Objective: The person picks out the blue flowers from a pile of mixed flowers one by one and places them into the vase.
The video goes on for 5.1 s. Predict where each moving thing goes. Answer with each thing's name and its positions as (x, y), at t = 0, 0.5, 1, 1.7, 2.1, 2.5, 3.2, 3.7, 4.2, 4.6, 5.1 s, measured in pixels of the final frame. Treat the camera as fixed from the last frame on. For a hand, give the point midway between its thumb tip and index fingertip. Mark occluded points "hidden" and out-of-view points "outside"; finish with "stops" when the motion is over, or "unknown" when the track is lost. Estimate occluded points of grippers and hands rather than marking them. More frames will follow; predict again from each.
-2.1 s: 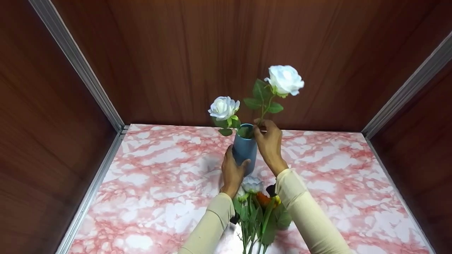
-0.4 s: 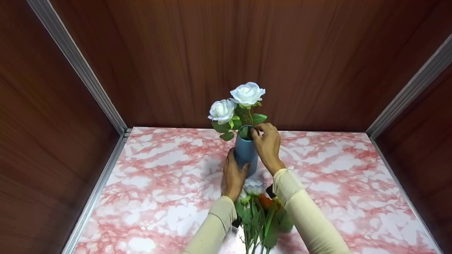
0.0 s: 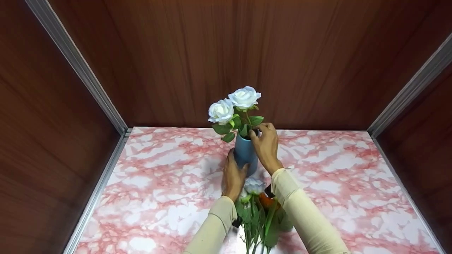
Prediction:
pale blue rose: (244, 99) (235, 96) stops
left hand: (244, 153) (244, 153) (244, 153) (244, 154) (244, 155) (241, 159) (241, 166) (243, 173) (245, 182) (246, 188) (246, 196)
right hand: (255, 128) (256, 128) (260, 130) (261, 139) (261, 148) (259, 164) (253, 187) (255, 196) (257, 201) (258, 207) (257, 210)

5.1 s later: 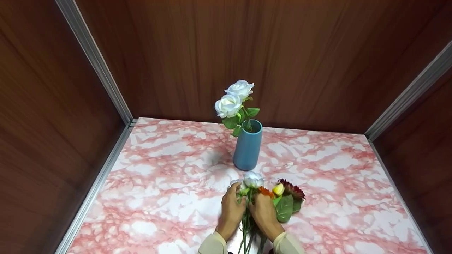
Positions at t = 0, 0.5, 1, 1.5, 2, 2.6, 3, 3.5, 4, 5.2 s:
pale blue rose: (254, 181) (253, 178) (263, 164) (268, 153) (267, 148) (266, 142) (267, 137) (273, 130) (276, 127) (289, 117)
left hand: (246, 187) (245, 186) (251, 189) (255, 190) (257, 192) (257, 188) (257, 184) (259, 177) (260, 172) (262, 162)
right hand: (256, 201) (257, 197) (262, 181) (264, 171) (263, 165) (262, 161) (262, 160) (263, 154) (264, 152) (272, 142)

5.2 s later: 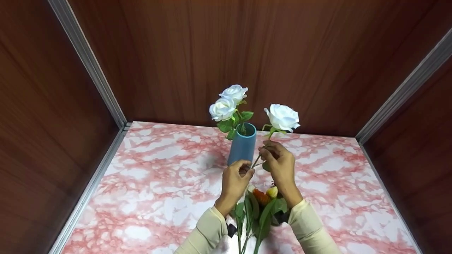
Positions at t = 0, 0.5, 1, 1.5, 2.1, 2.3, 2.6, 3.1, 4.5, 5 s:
pale blue rose: (282, 120) (298, 113) (312, 108) (320, 104) (329, 99) (332, 97) (334, 94) (339, 90) (336, 86) (318, 88)
left hand: (256, 165) (247, 161) (244, 159) (242, 157) (240, 154) (240, 153) (240, 152) (240, 149) stops
right hand: (266, 144) (276, 136) (285, 129) (289, 124) (294, 117) (295, 114) (296, 112) (299, 106) (296, 99) (285, 101)

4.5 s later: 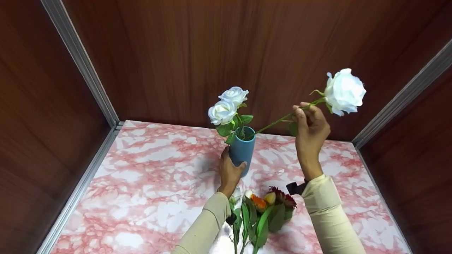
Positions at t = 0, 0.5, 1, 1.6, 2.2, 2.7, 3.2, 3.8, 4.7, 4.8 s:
pale blue rose: (344, 94) (325, 95) (308, 98) (291, 100) (280, 101) (272, 102) (262, 101) (257, 105) (248, 109) (249, 109)
right hand: (301, 105) (289, 107) (280, 111) (269, 116) (262, 118) (258, 118) (256, 118) (253, 120) (251, 125) (251, 125)

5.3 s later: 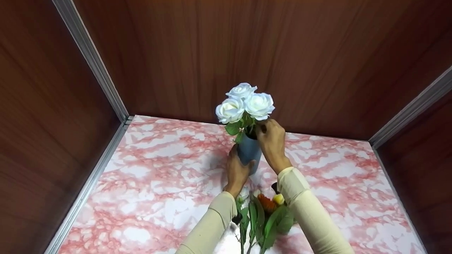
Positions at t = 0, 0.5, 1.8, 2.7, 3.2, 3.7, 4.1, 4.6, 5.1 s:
left hand: (249, 150) (249, 151) (250, 160) (248, 172) (245, 180) (243, 191) (244, 196) (244, 200) (244, 203)
right hand: (262, 123) (263, 123) (265, 148) (265, 174) (258, 193) (253, 206) (251, 213) (248, 220) (246, 228)

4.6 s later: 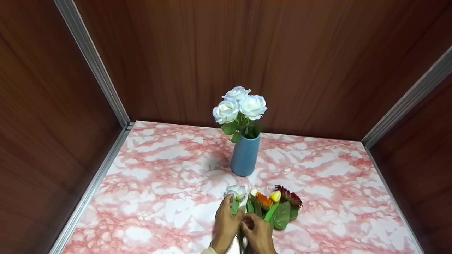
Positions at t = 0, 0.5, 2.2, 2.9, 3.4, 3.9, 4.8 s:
pale blue rose: (236, 193) (236, 193) (241, 179) (248, 170) (260, 163) (270, 158) (279, 142)
left hand: (241, 198) (242, 201) (245, 194) (251, 186) (257, 180) (263, 175) (258, 166)
right hand: (245, 217) (244, 224) (245, 217) (249, 209) (251, 200) (257, 193) (262, 174)

